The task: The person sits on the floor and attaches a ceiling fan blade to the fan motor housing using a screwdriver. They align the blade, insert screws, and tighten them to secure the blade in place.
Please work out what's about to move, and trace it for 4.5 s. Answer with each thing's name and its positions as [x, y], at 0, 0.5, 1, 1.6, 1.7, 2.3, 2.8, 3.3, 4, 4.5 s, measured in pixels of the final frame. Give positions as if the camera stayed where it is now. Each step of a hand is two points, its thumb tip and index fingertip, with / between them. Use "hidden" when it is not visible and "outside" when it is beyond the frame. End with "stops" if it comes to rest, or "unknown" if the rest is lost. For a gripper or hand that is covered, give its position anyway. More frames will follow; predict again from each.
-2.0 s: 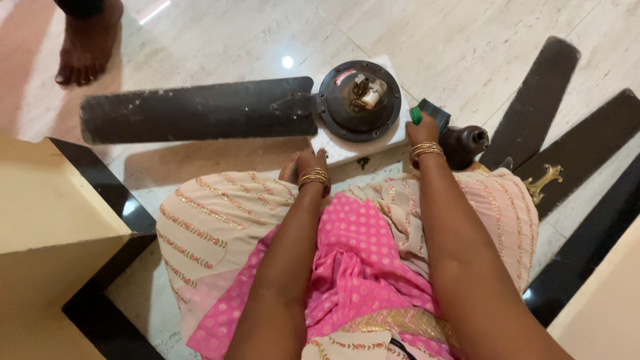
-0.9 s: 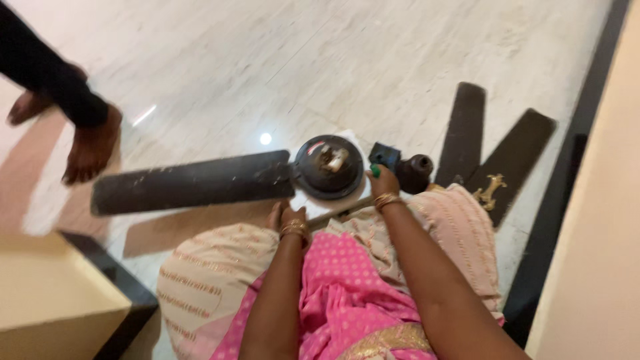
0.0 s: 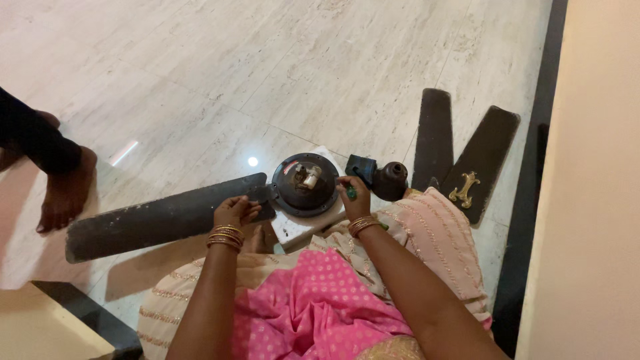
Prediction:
green-handled screwdriver: [350, 192] [353, 189] [349, 188] [348, 187] [348, 188] [348, 188] [348, 186] [349, 187] [352, 183] [358, 182]
dark fan blade with chipped paint: [170, 217] [170, 217] [155, 222] [158, 219] [158, 219] [159, 220] [161, 219] stops
left hand: [245, 196]/[247, 197] [247, 186]/[250, 184] [268, 181]/[265, 183] [276, 191]/[277, 190] [276, 191]/[277, 191] [274, 192]/[274, 191] [274, 193]/[274, 190] [275, 192]/[273, 190] [274, 192]/[273, 190] [245, 184]/[244, 183]
right hand: [338, 187]/[340, 180] [343, 186]/[344, 181] [337, 186]/[339, 180] [337, 186]/[338, 180] [336, 186]/[338, 180] [336, 186]/[338, 181] [336, 185]/[338, 180] [337, 185]/[339, 180] [339, 183]/[344, 175] [345, 178]/[350, 170]

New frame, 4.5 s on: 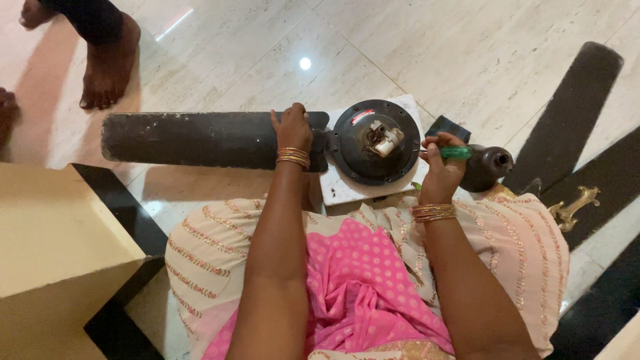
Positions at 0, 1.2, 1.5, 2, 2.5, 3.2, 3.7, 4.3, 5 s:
green-handled screwdriver: [447, 152] [440, 151] [437, 151] [351, 116] [340, 122] stops
left hand: [305, 114]/[304, 112] [331, 135]/[332, 132] [332, 133]/[332, 131] [329, 134]/[332, 131] [328, 135]/[330, 133] [332, 140]/[331, 132] stops
right hand: [431, 143]/[441, 134] [424, 144]/[434, 135] [421, 142]/[434, 128] [342, 124]/[345, 112] [330, 130]/[339, 115] [329, 129]/[341, 115] [327, 129]/[343, 111] [329, 129]/[340, 100] [332, 124]/[334, 102]

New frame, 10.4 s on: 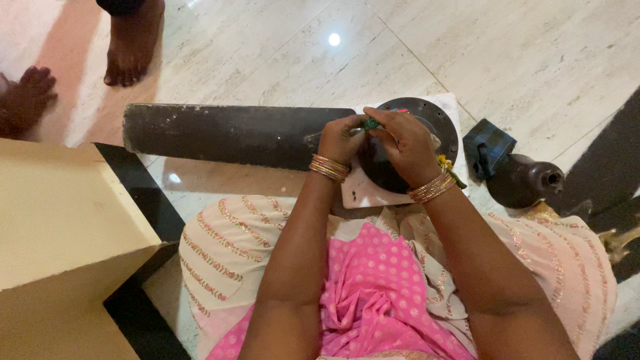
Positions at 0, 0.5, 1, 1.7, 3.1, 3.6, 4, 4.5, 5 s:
green-handled screwdriver: [368, 124] [369, 124] [370, 123] [392, 111] [396, 115] stops
dark fan blade with chipped paint: [238, 134] [238, 133] [237, 133] [237, 134] [236, 140] [235, 137] [236, 140] [247, 146] [251, 144]
left hand: [367, 130]/[369, 117] [368, 130]/[368, 117] [370, 133]/[370, 124] [353, 128]/[357, 121] [338, 121]/[330, 112] [339, 120]/[331, 112] [339, 114]/[328, 116] [346, 95]/[334, 110] [373, 102]/[352, 136]
right hand: [373, 130]/[368, 108] [370, 131]/[370, 112] [370, 129]/[370, 112] [399, 108]/[406, 92] [403, 107]/[408, 91] stops

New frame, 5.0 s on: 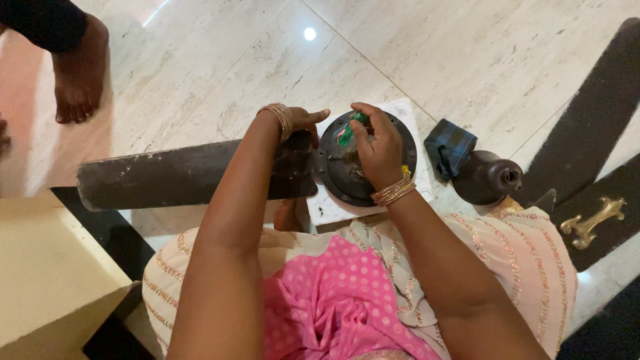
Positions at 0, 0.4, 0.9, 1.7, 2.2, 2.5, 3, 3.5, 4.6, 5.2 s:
green-handled screwdriver: [348, 132] [346, 131] [344, 132] [346, 135] [345, 134] [351, 132] [350, 129] [347, 130] [338, 132] [326, 140]
dark fan blade with chipped paint: [198, 175] [193, 174] [188, 174] [191, 179] [191, 179] [191, 179] [185, 179] [178, 178] stops
left hand: [330, 114]/[315, 148] [337, 118]/[314, 148] [328, 111]/[315, 143] [313, 137]/[316, 135] [311, 114]/[307, 117] [301, 146]/[297, 146] [310, 148]/[310, 142] [316, 145]/[315, 142] stops
right hand: [353, 121]/[355, 107] [350, 121]/[353, 106] [348, 122]/[351, 106] [349, 124]/[351, 109] [350, 121]/[353, 105] [360, 119]/[362, 104] [360, 119]/[363, 103] [356, 119]/[360, 103] [346, 125]/[349, 107] [327, 138]/[330, 123]

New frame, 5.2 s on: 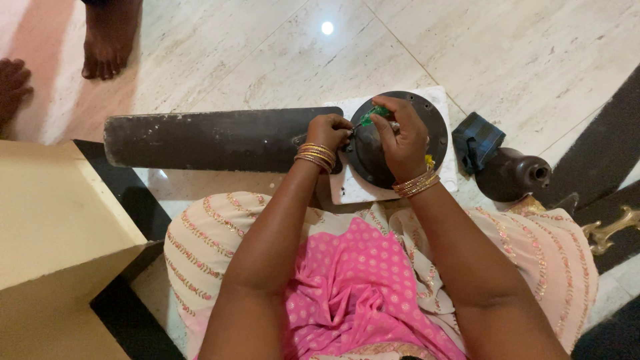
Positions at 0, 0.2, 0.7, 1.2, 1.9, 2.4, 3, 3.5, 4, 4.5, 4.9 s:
green-handled screwdriver: [371, 117] [369, 120] [370, 125] [363, 127] [359, 133] [358, 133] [368, 119] [367, 120] stops
right hand: [373, 115]/[377, 100] [368, 118]/[372, 103] [362, 127]/[369, 112] [360, 135]/[358, 112] [354, 140]/[359, 122] [355, 140]/[356, 123] [366, 124]/[370, 106] [366, 122]/[372, 104] [362, 126]/[366, 109] stops

